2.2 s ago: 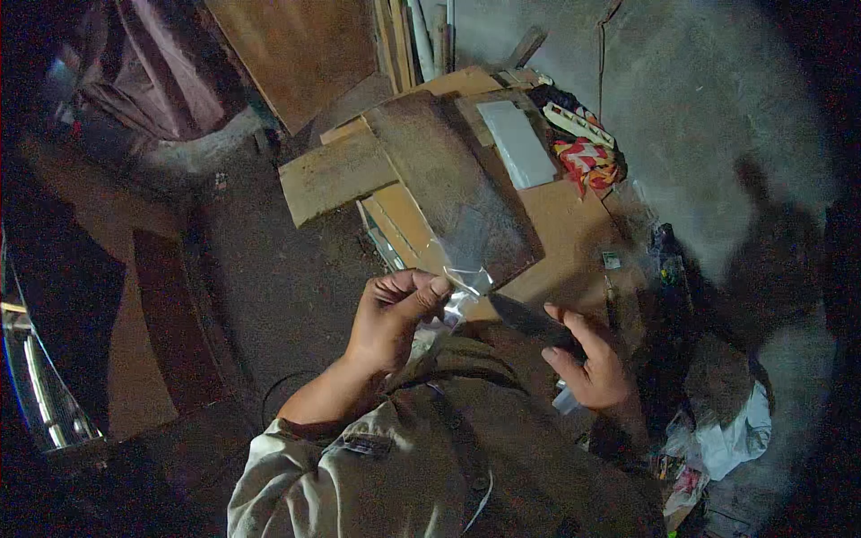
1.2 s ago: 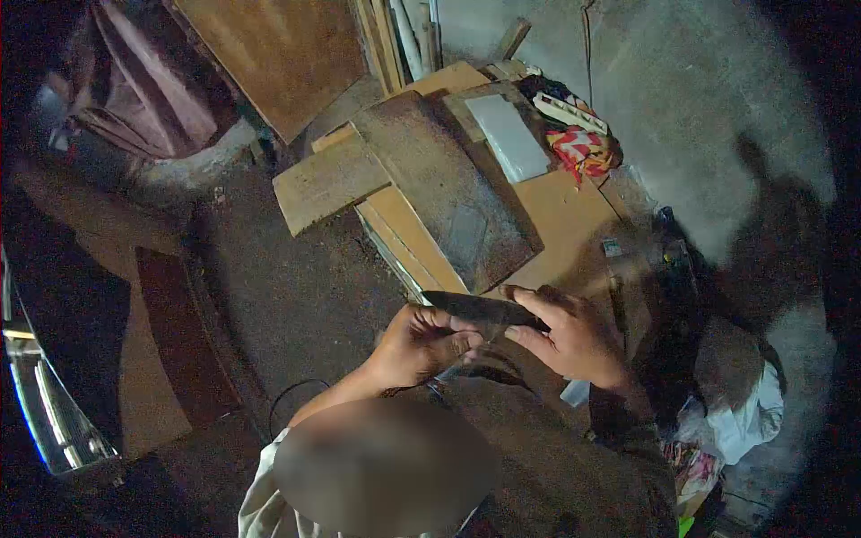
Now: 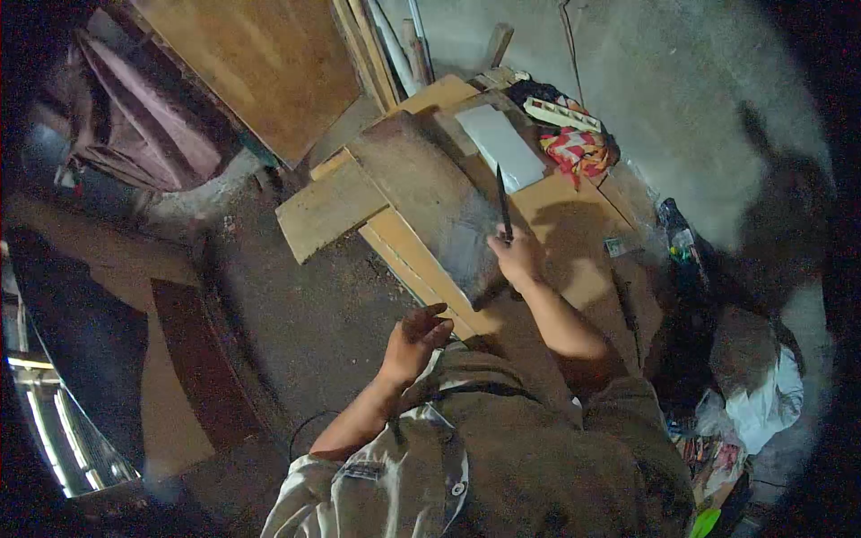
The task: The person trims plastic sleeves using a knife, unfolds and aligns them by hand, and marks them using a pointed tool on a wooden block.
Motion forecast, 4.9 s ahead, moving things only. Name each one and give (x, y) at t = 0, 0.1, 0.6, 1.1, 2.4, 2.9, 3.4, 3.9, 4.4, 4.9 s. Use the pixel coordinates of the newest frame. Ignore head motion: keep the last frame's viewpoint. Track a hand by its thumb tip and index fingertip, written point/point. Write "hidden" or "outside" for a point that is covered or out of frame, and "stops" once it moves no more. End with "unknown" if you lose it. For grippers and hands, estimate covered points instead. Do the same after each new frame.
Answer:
dark-bladed knife: (506, 215) (522, 226) (663, 285) (662, 267) (650, 256) (658, 274) (585, 292) stops
clear plastic sleeve: hidden hidden hidden hidden hidden (630, 275) (518, 327) (488, 315) (482, 324) (484, 328)
left hand: (447, 325)/(444, 308) (451, 327)/(448, 311) (471, 345)/(475, 323) (488, 343)/(487, 319) (482, 342)/(482, 321) (499, 326)/(498, 314) (496, 333)/(503, 311) (454, 334)/(454, 315) (442, 345)/(444, 322) (441, 344)/(443, 326)
right hand: (490, 236)/(501, 232) (509, 247)/(521, 239) (650, 296)/(648, 292) (650, 272)/(651, 272) (634, 265)/(637, 266) (634, 283)/(637, 273) (540, 345)/(541, 322) (530, 328)/(539, 313) (520, 330)/(527, 311) (522, 330)/(529, 313)

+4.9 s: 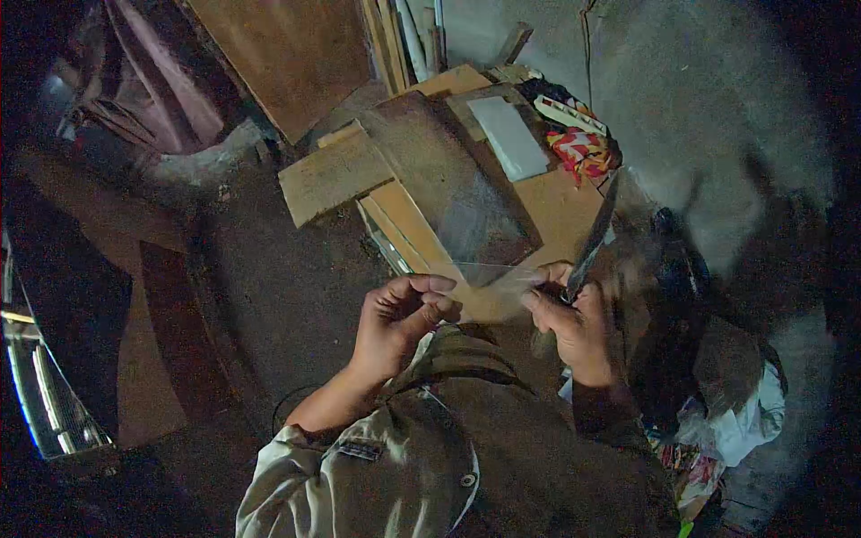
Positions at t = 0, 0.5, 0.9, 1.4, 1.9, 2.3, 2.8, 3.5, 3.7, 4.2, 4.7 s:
dark-bladed knife: (584, 265) (584, 275) (585, 275) (590, 273) (588, 271) (569, 241) (529, 263) (565, 251) stops
clear plastic sleeve: (490, 292) (484, 297) (487, 288) (486, 282) (485, 286) (499, 298) (482, 275) (482, 275) (477, 275) (485, 282) (477, 278)
left hand: (446, 305)/(449, 287) (436, 309)/(443, 309) (439, 298)/(443, 272) (443, 288)/(438, 253) (435, 286)/(439, 259) (477, 339)/(485, 330) (457, 277)/(466, 274) (426, 276)/(440, 277) (417, 275)/(434, 276) (448, 293)/(454, 291) (421, 284)/(436, 286)
right hand: (527, 297)/(534, 283) (546, 290)/(534, 271) (518, 301)/(528, 266) (524, 293)/(538, 264) (523, 293)/(533, 266) (521, 272)/(527, 238) (486, 303)/(496, 266) (508, 283)/(521, 245) (511, 278)/(525, 241) (510, 282)/(525, 244) (514, 277)/(530, 237)

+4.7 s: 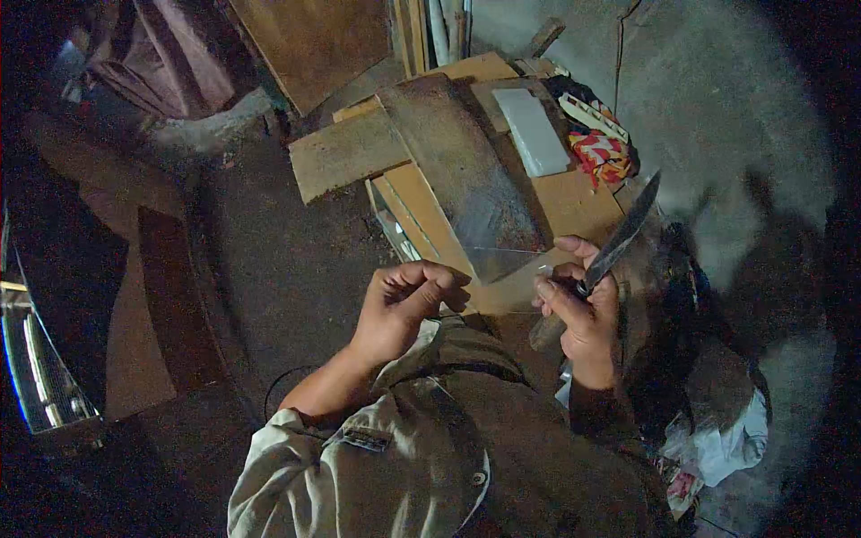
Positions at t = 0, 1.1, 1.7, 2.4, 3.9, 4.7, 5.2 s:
dark-bladed knife: (601, 261) (578, 265) (584, 264) (580, 261) (559, 320) (539, 311) (566, 306)
clear plastic sleeve: (504, 280) (501, 294) (504, 295) (506, 291) (468, 311) (485, 337) (479, 325)
left hand: (446, 281)/(461, 283) (469, 299)/(474, 302) (467, 292)/(473, 291) (472, 293)/(476, 292) (454, 281)/(463, 290) (483, 319)/(488, 322) (470, 294)/(476, 311)
right hand: (543, 282)/(560, 242) (520, 307)/(530, 266) (527, 301)/(536, 262) (523, 298)/(534, 260) (562, 344)/(565, 306) (547, 334)/(556, 297) (573, 331)/(579, 287)

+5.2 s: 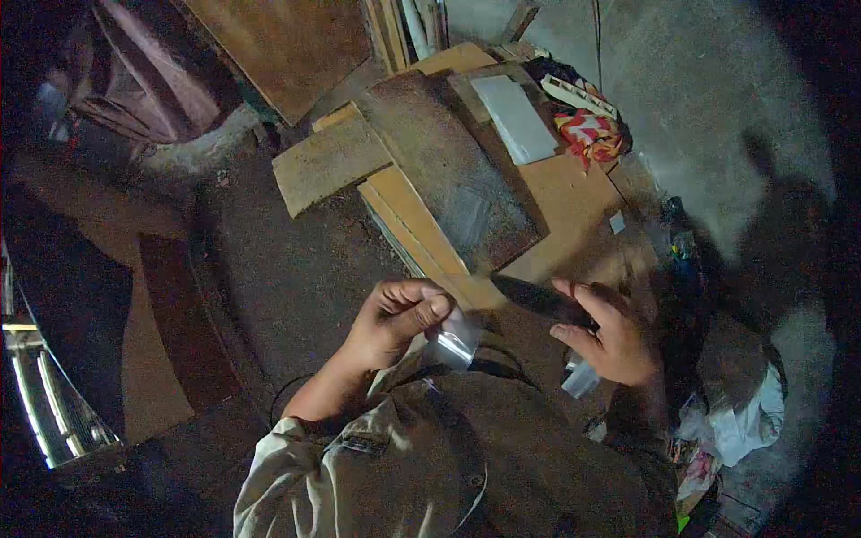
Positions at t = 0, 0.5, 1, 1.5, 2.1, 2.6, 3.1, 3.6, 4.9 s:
dark-bladed knife: (552, 304) (545, 312) (507, 308) (554, 253) (558, 285) (557, 276) (543, 300) (516, 300) (515, 215)
clear plastic sleeve: (457, 332) (457, 328) (473, 336) (467, 343) (497, 293) (493, 312) (440, 285) (460, 317) (480, 206)
left hand: (444, 301)/(454, 318) (441, 305)/(450, 316) (478, 336)/(480, 329) (471, 338)/(479, 332) (465, 296)/(472, 295) (476, 307)/(481, 310) (427, 273)/(426, 286) (457, 313)/(461, 312) (449, 294)/(442, 269)
right hand: (559, 331)/(565, 282) (561, 338)/(563, 293) (525, 333)/(533, 285) (548, 296)/(558, 254) (511, 314)/(514, 304) (511, 298)/(510, 294) (543, 325)/(545, 284) (526, 324)/(534, 284) (491, 224)/(495, 223)

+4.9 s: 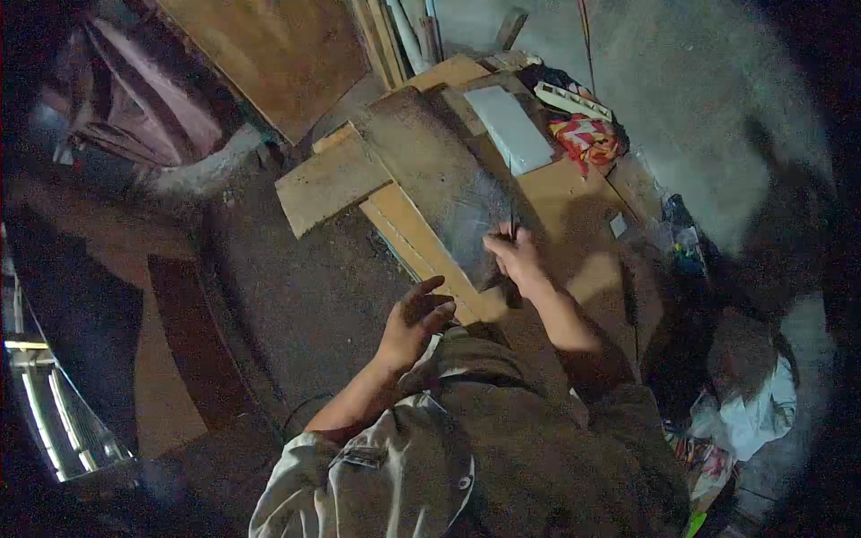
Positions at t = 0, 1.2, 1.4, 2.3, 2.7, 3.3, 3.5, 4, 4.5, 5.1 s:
dark-bladed knife: (513, 226) (662, 269) (655, 261) (635, 247) (635, 243) (627, 236) (627, 248) (613, 277) (566, 276) (567, 284)
clear plastic sleeve: hidden hidden hidden hidden hidden (610, 231) (612, 242) (577, 299) (509, 316) (498, 307)
left hand: (450, 307)/(443, 283) (504, 322)/(498, 293) (504, 321)/(500, 289) (501, 315)/(500, 294) (496, 313)/(494, 296) (494, 316)/(494, 299) (496, 322)/(487, 297) (521, 300)/(518, 289) (480, 287)/(487, 287) (484, 299)/(494, 293)
right hand: (489, 236)/(493, 235) (649, 279)/(662, 276) (635, 269)/(644, 268) (626, 251)/(630, 252) (619, 246)/(623, 250) (615, 242)/(620, 245) (614, 256)/(618, 259) (586, 301)/(588, 288) (523, 322)/(530, 302) (519, 325)/(527, 293)

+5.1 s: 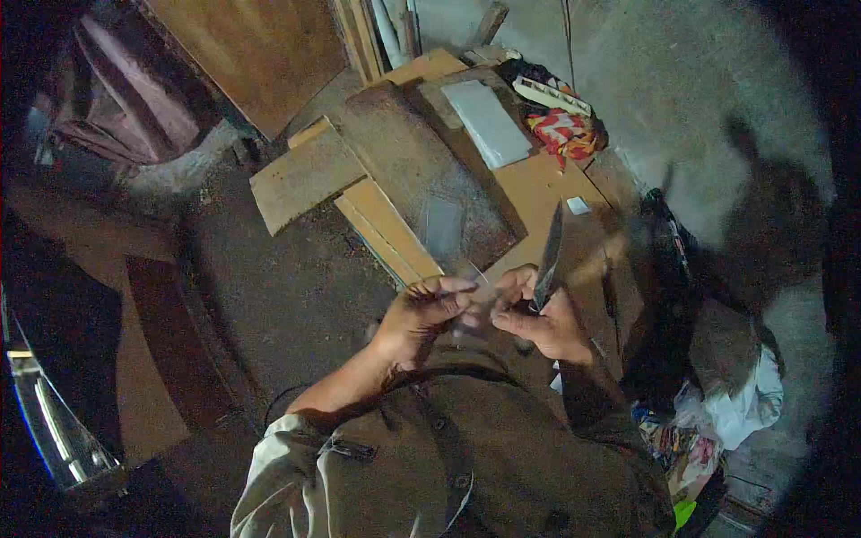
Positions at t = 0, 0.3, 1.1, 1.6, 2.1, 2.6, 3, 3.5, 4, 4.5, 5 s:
dark-bladed knife: (545, 277) (556, 269) (563, 253) (567, 251) (540, 264) (541, 267) (515, 301) (562, 260) (544, 272) (538, 269) (496, 313)
clear plastic sleeve: (475, 301) (475, 277) (460, 272) (461, 268) (481, 274) (483, 297) (474, 301) (466, 274) (467, 285) (467, 283) (436, 251)
left hand: (460, 294)/(470, 287) (443, 283)/(445, 275) (408, 289)/(415, 274) (418, 292)/(419, 272) (452, 341)/(470, 316) (450, 339)/(471, 313) (457, 298)/(456, 273) (424, 279)/(429, 279) (443, 301)/(448, 294) (436, 287)/(442, 298) (410, 262)/(420, 273)
right hand: (496, 320)/(504, 287) (500, 310)/(509, 284) (502, 276)/(517, 260) (505, 270)/(520, 251) (505, 290)/(499, 280) (500, 298)/(496, 285) (488, 332)/(483, 321) (508, 289)/(511, 275) (492, 299)/(494, 288) (505, 304)/(506, 284) (513, 337)/(518, 303)

